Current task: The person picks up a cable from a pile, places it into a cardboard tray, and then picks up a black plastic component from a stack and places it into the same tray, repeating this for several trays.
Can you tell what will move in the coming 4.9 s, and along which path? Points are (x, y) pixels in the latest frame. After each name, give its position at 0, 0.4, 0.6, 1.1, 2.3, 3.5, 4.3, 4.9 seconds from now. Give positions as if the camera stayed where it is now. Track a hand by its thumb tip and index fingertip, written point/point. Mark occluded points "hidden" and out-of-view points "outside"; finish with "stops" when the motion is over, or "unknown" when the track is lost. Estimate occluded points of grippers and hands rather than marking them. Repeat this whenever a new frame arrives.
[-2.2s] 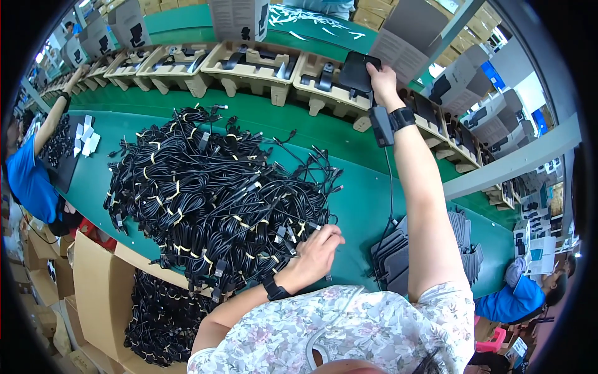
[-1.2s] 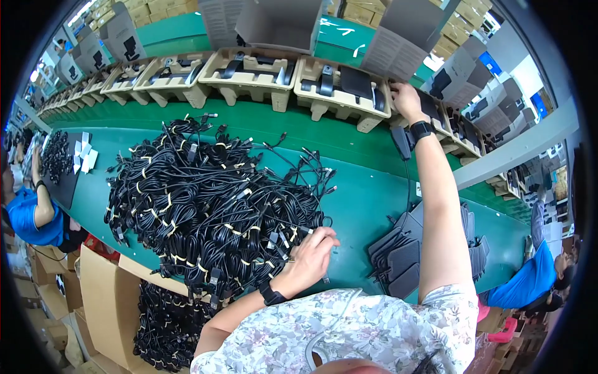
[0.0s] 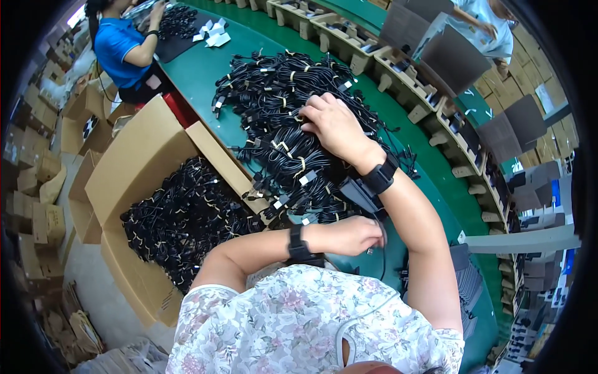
coiled black USB cable: hidden hidden hidden hidden (428, 141) (441, 220) (479, 167) hidden
left hand: (372, 240)/(377, 242) (255, 291)/(257, 293) (255, 295)/(255, 298) (267, 275)/(268, 277) (286, 233)/(286, 236) (390, 252)/(400, 256) (397, 215)/(410, 206) (387, 220)/(396, 218)
right hand: (303, 128)/(300, 115) (308, 129)/(308, 115) (307, 130)/(307, 116) (313, 133)/(312, 119) (427, 150)/(422, 141) (450, 217)/(439, 209) (476, 173)/(481, 170) (465, 137)/(467, 141)

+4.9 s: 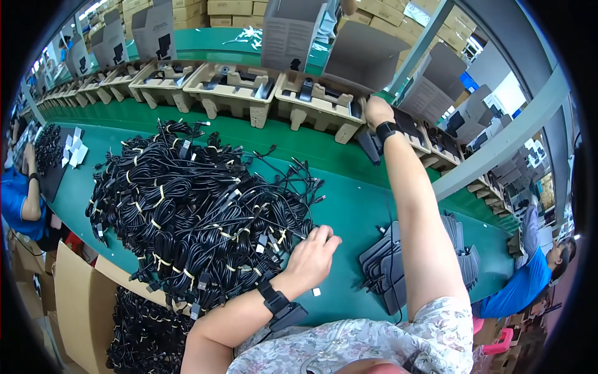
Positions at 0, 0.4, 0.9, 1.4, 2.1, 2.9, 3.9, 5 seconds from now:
black plastic plate: hidden hidden hidden hidden hidden hidden (419, 237) (468, 274)
left hand: (329, 250)/(337, 242) (328, 249)/(334, 244) (330, 251)/(336, 245) (327, 254)/(334, 246) (325, 244)/(331, 240) (332, 246)/(336, 238) (377, 332)/(390, 322) (377, 347)/(377, 337)
right hand: (367, 104)/(371, 107) (372, 101)/(374, 105) (381, 105)/(384, 101) (392, 75)/(392, 71) (392, 159)/(393, 138) (386, 307)/(391, 272) (425, 233)/(435, 225) (482, 269)/(478, 265)

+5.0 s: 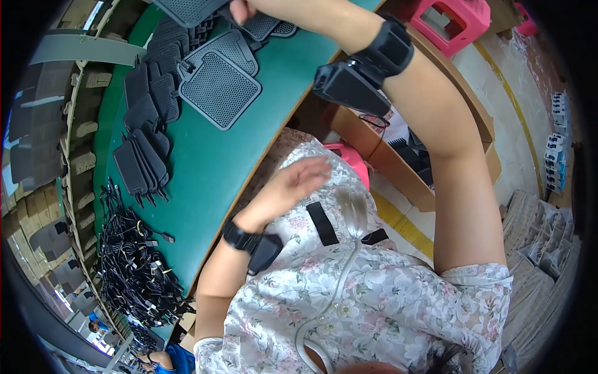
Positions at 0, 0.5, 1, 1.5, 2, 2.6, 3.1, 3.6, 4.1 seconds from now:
black plastic plate: (192, 9) (118, 196) (41, 121) (82, 52) hidden hidden (35, 246) stops
coiled black USB cable: hidden hidden hidden hidden hidden (70, 210) (79, 194) (113, 212) (117, 186)
left hand: (321, 179)/(322, 157) (182, 186)/(180, 158) (159, 188)/(158, 181) (158, 181)/(157, 178) (159, 171)/(155, 169) (135, 185)/(130, 167) (118, 203)/(110, 205) (111, 218)/(115, 198) (123, 199)/(124, 187)
right hand: outside (183, 144)/(184, 132) (60, 80)/(59, 66) (84, 35)/(92, 21) (76, 175)/(75, 167) (59, 215)/(66, 209) (77, 201)/(78, 192) (98, 211)/(87, 204) (111, 169)/(101, 174)

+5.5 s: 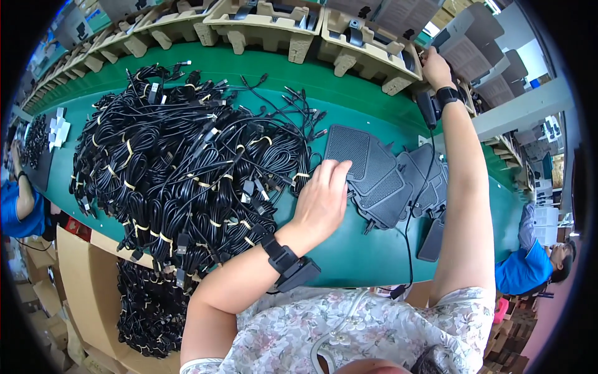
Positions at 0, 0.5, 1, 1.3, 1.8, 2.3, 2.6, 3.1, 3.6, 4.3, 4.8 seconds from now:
black plastic plate: (347, 151) (348, 142) (349, 158) (421, 45) (404, 49) hidden hidden hidden (429, 78) hidden hidden
coiled black USB cable: hidden hidden hidden hidden hidden hidden hidden (188, 164) (341, 173) (403, 44) hidden
left hand: (342, 187)/(345, 162) (350, 188)/(335, 150) (352, 184)/(339, 159) (352, 187)/(340, 158) (357, 187)/(347, 161) (366, 186)/(363, 161) (362, 177)/(353, 154) (359, 206)/(366, 165) (347, 168)/(340, 143) (339, 184)/(340, 163) (339, 187)/(341, 162)
right hand: (417, 54)/(423, 53) (356, 122)/(365, 116) (357, 125)/(358, 110) (431, 34)/(435, 34) (412, 43)/(420, 40) (233, 181)/(211, 175) (192, 270)/(167, 271) (178, 196)/(174, 168) (351, 171)/(350, 142) (401, 34)/(410, 41) (388, 43)/(393, 42)

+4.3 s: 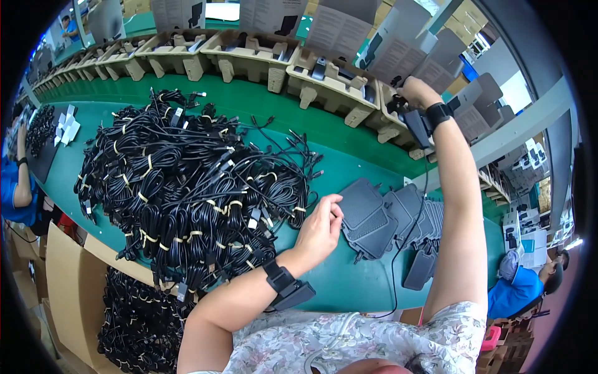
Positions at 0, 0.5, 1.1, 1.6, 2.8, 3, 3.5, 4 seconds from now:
black plastic plate: (359, 201) (359, 201) (359, 201) (363, 184) hidden hidden hidden (385, 99)
coiled black USB cable: hidden hidden hidden hidden hidden (158, 240) (329, 146) (337, 184)
left hand: (336, 219)/(338, 200) (336, 221)/(339, 199) (334, 211)/(333, 187) (334, 212)/(330, 182) (351, 218)/(350, 194) (345, 219)/(343, 197) (357, 201)/(358, 181) (343, 200)/(339, 179)
right hand: (399, 85)/(406, 90) (387, 92)/(391, 91) (395, 112)/(399, 102) (370, 179)/(370, 160) (174, 233)/(156, 230) (168, 240)/(151, 234) (328, 136)/(310, 139) (350, 190)/(342, 177)

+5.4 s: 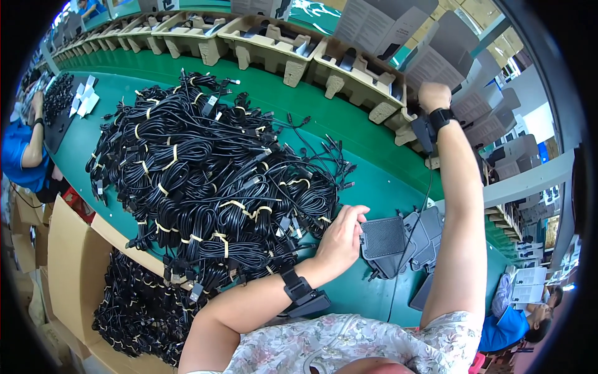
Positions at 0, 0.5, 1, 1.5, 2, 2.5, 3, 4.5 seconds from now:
black plastic plate: (383, 237) (383, 237) (383, 237) (383, 237) (379, 231) (373, 217) (422, 85) hidden
left hand: (353, 228)/(365, 210) (351, 227)/(363, 210) (353, 228)/(367, 216) (359, 230)/(365, 209) (362, 249)/(373, 218) (352, 198)/(354, 193) (359, 216)/(357, 203) (372, 223)/(372, 202)
right hand: (424, 94)/(427, 96) (407, 88)/(408, 91) (417, 96)/(417, 98) (401, 165)/(402, 137) (384, 244)/(388, 199) (395, 213)/(379, 192) (429, 71)/(435, 71) (211, 164)/(211, 141)

